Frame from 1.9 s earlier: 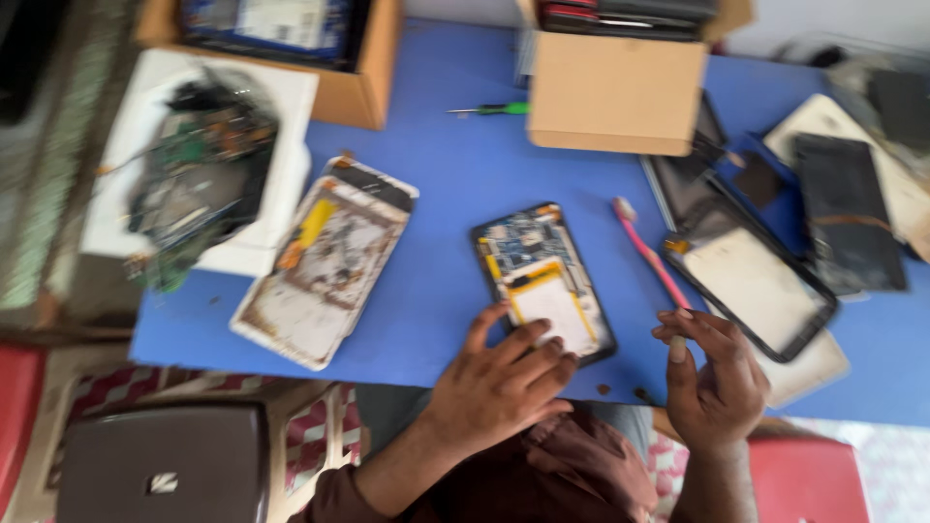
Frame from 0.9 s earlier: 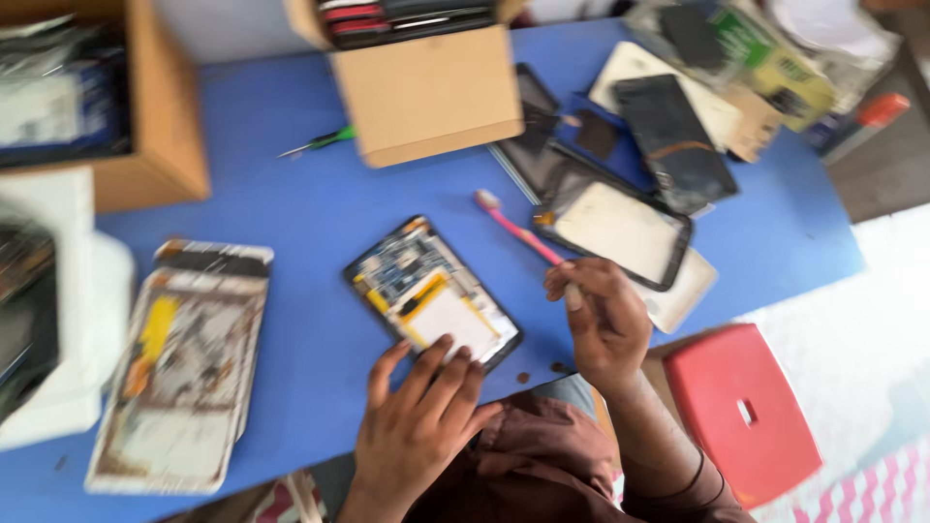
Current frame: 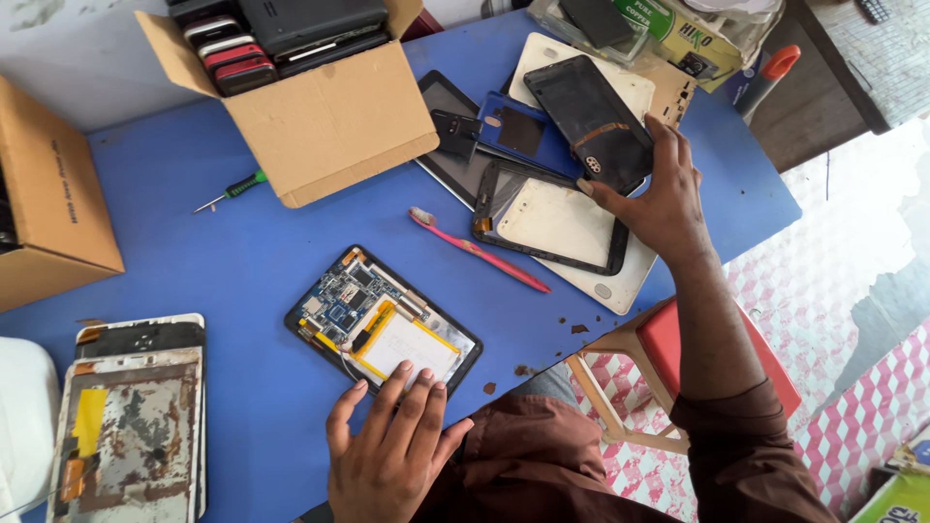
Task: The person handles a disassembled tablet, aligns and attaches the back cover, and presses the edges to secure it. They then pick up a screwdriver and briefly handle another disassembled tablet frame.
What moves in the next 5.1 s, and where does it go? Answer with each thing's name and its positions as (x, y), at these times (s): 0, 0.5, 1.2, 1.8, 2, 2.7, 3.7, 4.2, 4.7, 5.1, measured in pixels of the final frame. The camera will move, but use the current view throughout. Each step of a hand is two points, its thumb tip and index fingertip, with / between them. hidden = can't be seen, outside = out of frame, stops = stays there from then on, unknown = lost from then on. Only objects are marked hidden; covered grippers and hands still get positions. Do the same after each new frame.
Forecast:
black tablet back cover: (590, 123) (680, 81) (688, 197) (566, 268) (531, 267) (631, 193) (567, 155) (559, 161) (533, 173) (533, 173)
left hand: (465, 420)/(435, 386) (458, 419)/(428, 386) (460, 422)/(427, 394) (455, 424)/(419, 391) (462, 417)/(422, 382) (461, 416)/(427, 388) (461, 417)/(427, 393) (457, 423)/(424, 403) stops
right hand: (587, 192)/(650, 121) (783, 105)/(697, 91) (752, 276)/(700, 212) (636, 343)/(693, 210) (585, 351)/(668, 219) (694, 272)/(726, 169) (578, 221)/(613, 185) (594, 219)/(610, 233) (468, 371)/(465, 345) (451, 374)/(426, 360)

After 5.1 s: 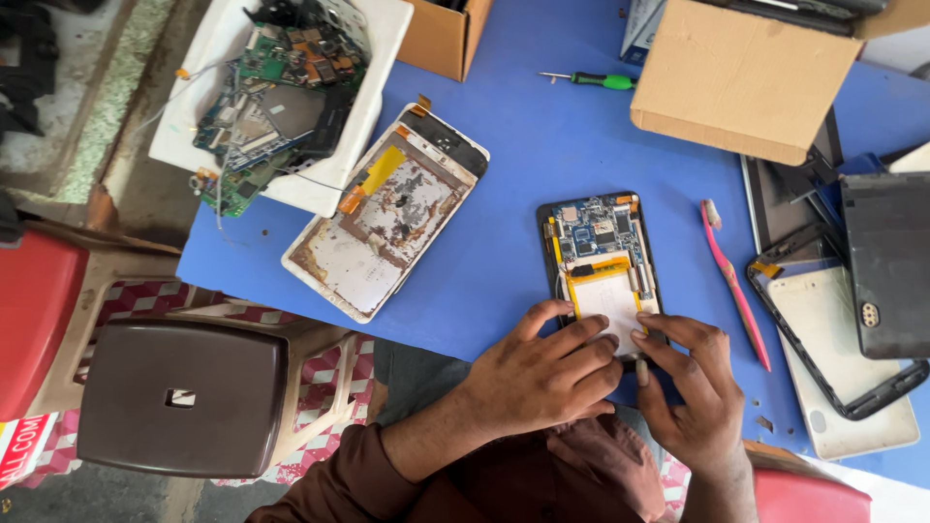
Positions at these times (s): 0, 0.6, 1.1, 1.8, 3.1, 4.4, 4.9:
black tablet back cover: (891, 264) (891, 264) (891, 264) (891, 264) outside outside outside
left hand: (612, 405)/(606, 369) (624, 400)/(608, 357) (623, 400)/(612, 359) (624, 401)/(614, 356) (619, 399)/(613, 353) (624, 397)/(620, 349) (620, 399)/(612, 353)
right hand: (644, 362)/(641, 334) (679, 366)/(650, 332) (702, 361)/(671, 325) (855, 390)/(869, 384) outside outside outside

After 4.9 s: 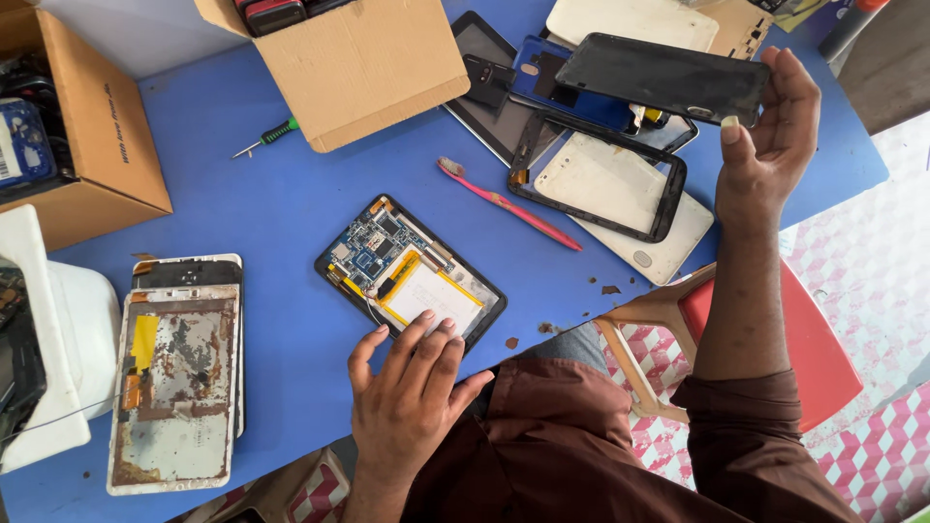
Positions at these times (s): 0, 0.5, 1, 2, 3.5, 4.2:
black tablet back cover: (663, 80) (724, 86) (684, 375) (620, 382) (384, 264) (419, 255)
left hand: (490, 374)/(456, 344) (492, 374)/(457, 343) (485, 376)/(451, 349) (483, 376)/(447, 353) (452, 366)/(439, 354) (467, 369)/(441, 351)
right hand: (728, 127)/(780, 60) (822, 147)/(842, 70) (685, 341)/(622, 217) (618, 452)/(553, 280) (410, 336)/(440, 207) (507, 255)/(502, 214)

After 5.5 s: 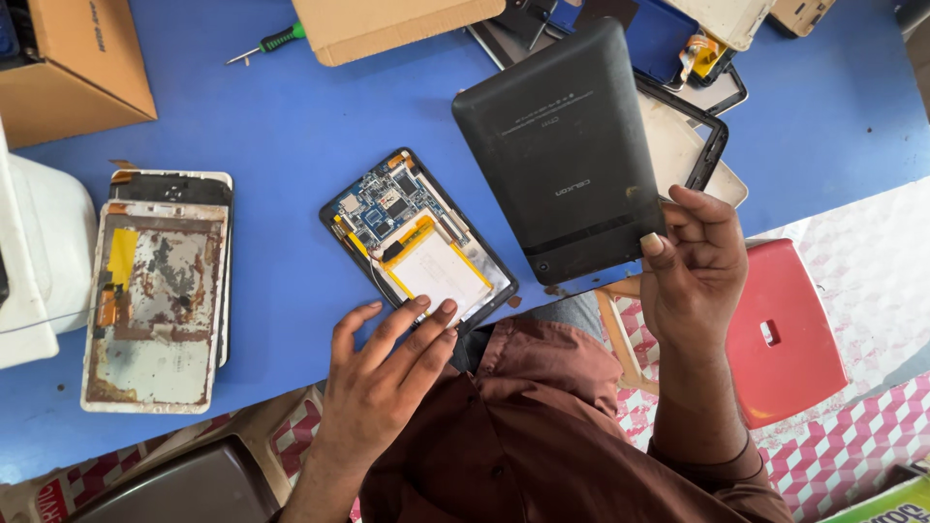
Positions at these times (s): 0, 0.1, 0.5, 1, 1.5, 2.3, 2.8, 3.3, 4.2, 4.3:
black tablet back cover: (559, 153) (560, 152) (565, 145) (592, 167) (589, 169) (574, 173) (573, 174) (580, 178) (534, 110) (505, 118)
opened tablet with blue circuit board and battery: (418, 243) (419, 246) (404, 240) (334, 149) (332, 117) (341, 171) (323, 142) (386, 236) (397, 238) (395, 241)
left hand: (448, 353)/(448, 334) (446, 352)/(449, 335) (429, 336)/(414, 307) (266, 173)/(261, 143) (242, 114)/(248, 133) (179, 111)/(185, 144) (177, 98)/(197, 114) (432, 314)/(420, 301) (420, 343)/(424, 318) (417, 339)/(422, 315)
right hand: (649, 235)/(677, 195) (649, 234)/(677, 194) (651, 230)/(675, 199) (660, 248)/(676, 226) (654, 247)/(670, 227) (647, 246)/(659, 224) (649, 245)/(660, 228) (661, 247)/(672, 231) (621, 180)/(637, 161) (602, 168)/(616, 152)

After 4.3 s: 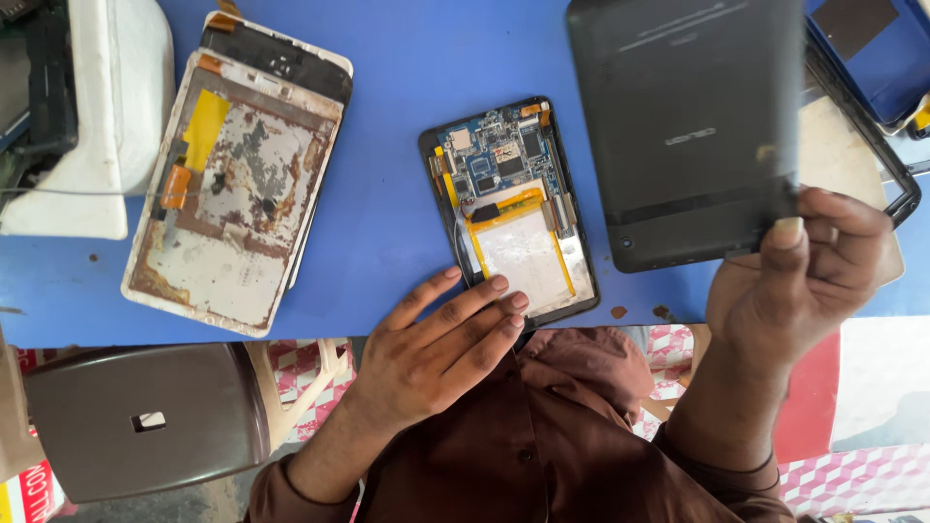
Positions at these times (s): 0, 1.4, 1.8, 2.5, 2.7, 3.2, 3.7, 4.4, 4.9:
black tablet back cover: (689, 119) (678, 114) (684, 111) (616, 158) (605, 174) (718, 166) (777, 291) (621, 391) (600, 388)
left hand: (501, 339)/(517, 317) (500, 335)/(513, 319) (498, 337)/(513, 319) (502, 337)/(518, 308) (509, 334)/(522, 303) (510, 337)/(527, 304) (513, 338)/(528, 310) (520, 319)/(527, 302) (523, 331)/(530, 306)
right hand: (793, 229)/(810, 212) (787, 215)/(774, 201) (792, 210)/(786, 186) (737, 233)/(732, 220) (720, 250)/(726, 232) (774, 293)/(830, 243) (854, 299)/(910, 288) (666, 318)/(659, 299) (643, 355)/(621, 291)

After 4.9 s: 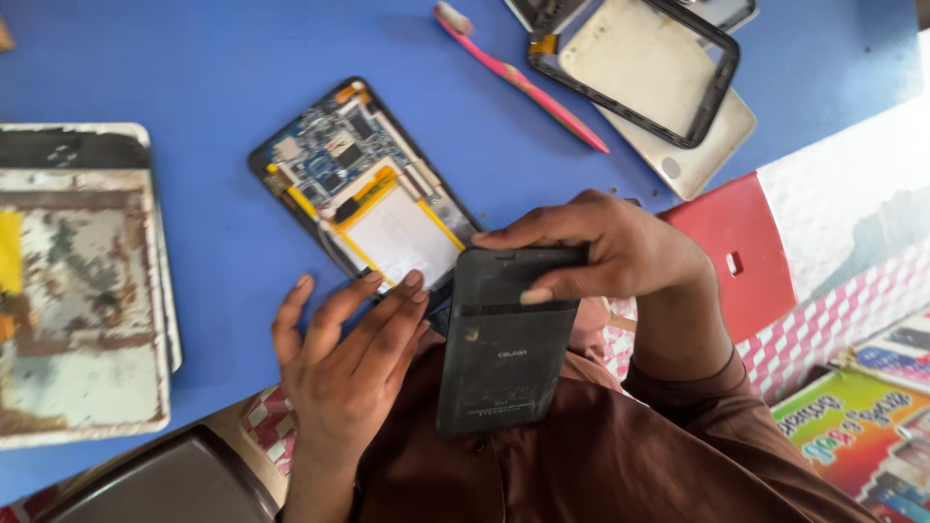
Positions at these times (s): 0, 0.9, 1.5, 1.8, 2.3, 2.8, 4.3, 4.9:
black tablet back cover: (509, 340) (497, 332) (407, 190) (393, 202) (381, 206) (376, 204) (370, 212) (367, 213)
left hand: (426, 315)/(419, 290) (422, 328)/(417, 302) (425, 326)/(394, 323) (422, 328)/(389, 333) (433, 333)/(396, 326) (420, 327)/(392, 323) (397, 324)/(392, 317) (396, 329)/(399, 296)
right hand: (536, 293)/(494, 243) (524, 344)/(511, 282) (446, 184)/(440, 105) (431, 191)/(434, 118) (422, 190)/(422, 129) (417, 187)/(412, 132) (407, 212)/(412, 147) (424, 212)/(411, 150)

